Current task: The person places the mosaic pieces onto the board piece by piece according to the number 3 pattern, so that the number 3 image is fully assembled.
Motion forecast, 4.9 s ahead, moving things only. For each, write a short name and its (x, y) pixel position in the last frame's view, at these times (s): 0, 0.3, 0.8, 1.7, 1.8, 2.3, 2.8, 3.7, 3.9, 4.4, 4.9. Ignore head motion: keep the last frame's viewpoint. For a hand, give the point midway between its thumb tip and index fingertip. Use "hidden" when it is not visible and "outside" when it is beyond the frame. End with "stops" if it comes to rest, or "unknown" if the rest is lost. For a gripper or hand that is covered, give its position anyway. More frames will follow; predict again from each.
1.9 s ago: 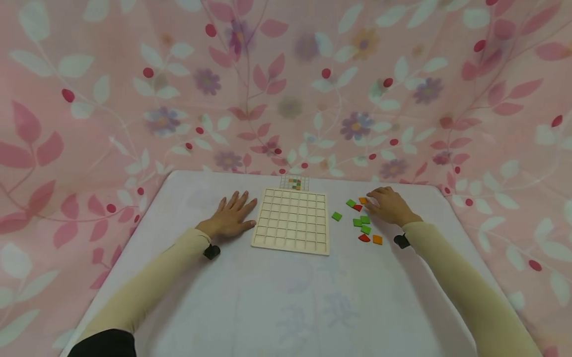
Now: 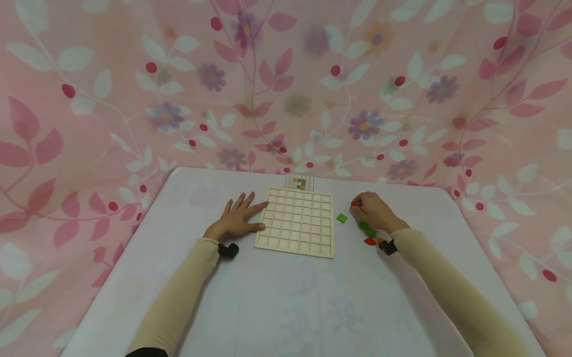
red quarter-circle mosaic tile: (356, 204) (339, 202) (318, 199) (308, 200) stops
right hand: (352, 207) (336, 205) (314, 203) (304, 202) (303, 202) (303, 203) (304, 205) (313, 197) (327, 198) (345, 220) (343, 221)

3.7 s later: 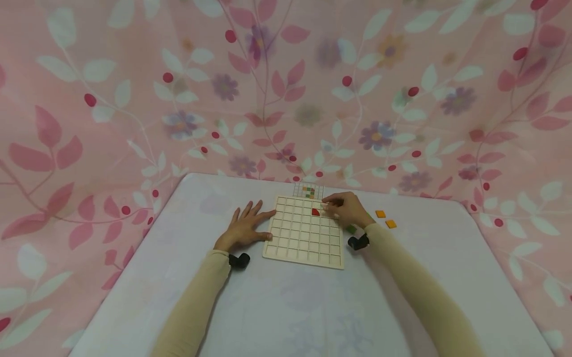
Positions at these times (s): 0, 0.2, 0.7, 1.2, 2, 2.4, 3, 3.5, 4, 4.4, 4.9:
green square mosaic tile: (351, 229) (351, 229) (351, 229) (350, 228) (351, 218) (342, 213) (317, 208) (310, 210) stops
right hand: (322, 207) (336, 209) (354, 232) (353, 233) (354, 220) (344, 215) (320, 209) (311, 211) stops

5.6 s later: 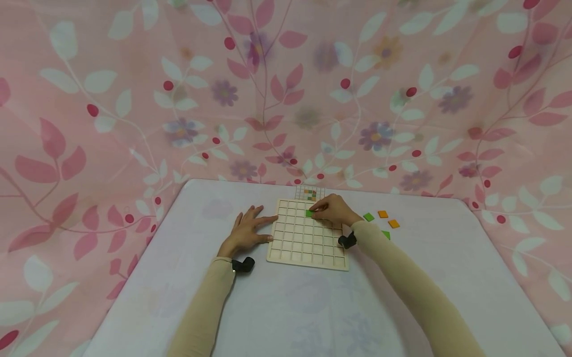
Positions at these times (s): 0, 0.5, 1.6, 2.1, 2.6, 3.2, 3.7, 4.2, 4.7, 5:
orange square mosaic tile: (382, 214) (382, 214) (382, 214) (382, 214) (383, 214) (382, 213) (368, 208) (347, 207) (324, 208) (311, 208)
right hand: (309, 214) (308, 214) (363, 201) (384, 209) (383, 216) (382, 215) (368, 211) (346, 209) (322, 210) (309, 210)

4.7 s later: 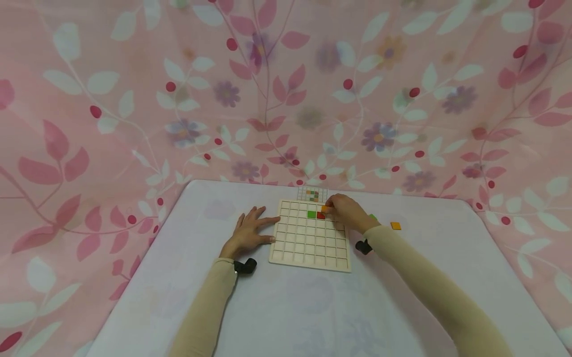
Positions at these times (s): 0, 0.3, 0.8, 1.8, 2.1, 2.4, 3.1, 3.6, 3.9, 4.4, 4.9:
orange square mosaic tile: (326, 209) (313, 210) (304, 213) stops
right hand: (324, 211) (311, 211) (303, 213) (300, 216) (299, 215) (299, 212) (350, 211) (388, 231) (393, 239) stops

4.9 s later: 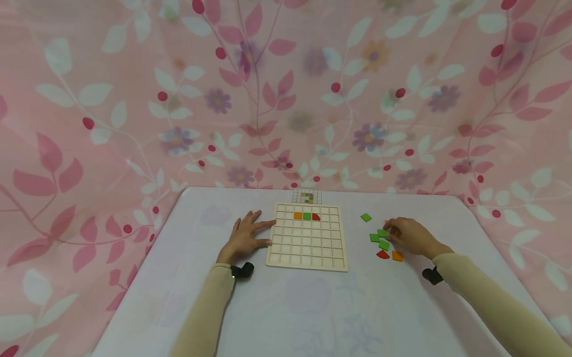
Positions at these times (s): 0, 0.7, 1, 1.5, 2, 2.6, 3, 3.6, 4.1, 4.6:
green square mosaic tile: (382, 233) (371, 224) (357, 223) (335, 220) (320, 223) stops
right hand: (386, 236) (376, 228) (360, 225) (337, 223) (323, 224) (319, 225) (318, 227) (318, 227) (319, 223) (351, 216)

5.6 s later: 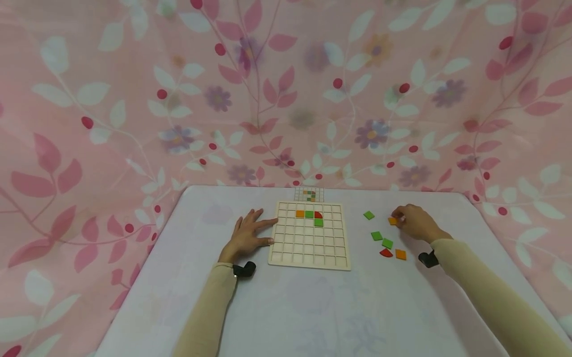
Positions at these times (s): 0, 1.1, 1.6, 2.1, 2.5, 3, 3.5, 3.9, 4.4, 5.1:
orange square mosaic tile: (393, 221) (382, 218) (365, 216) (347, 220) (333, 225) (323, 229) (319, 230) stops
right hand: (394, 222) (385, 221) (365, 220) (347, 223) (335, 226) (323, 230) (320, 233) (320, 234) (320, 235) (340, 228)

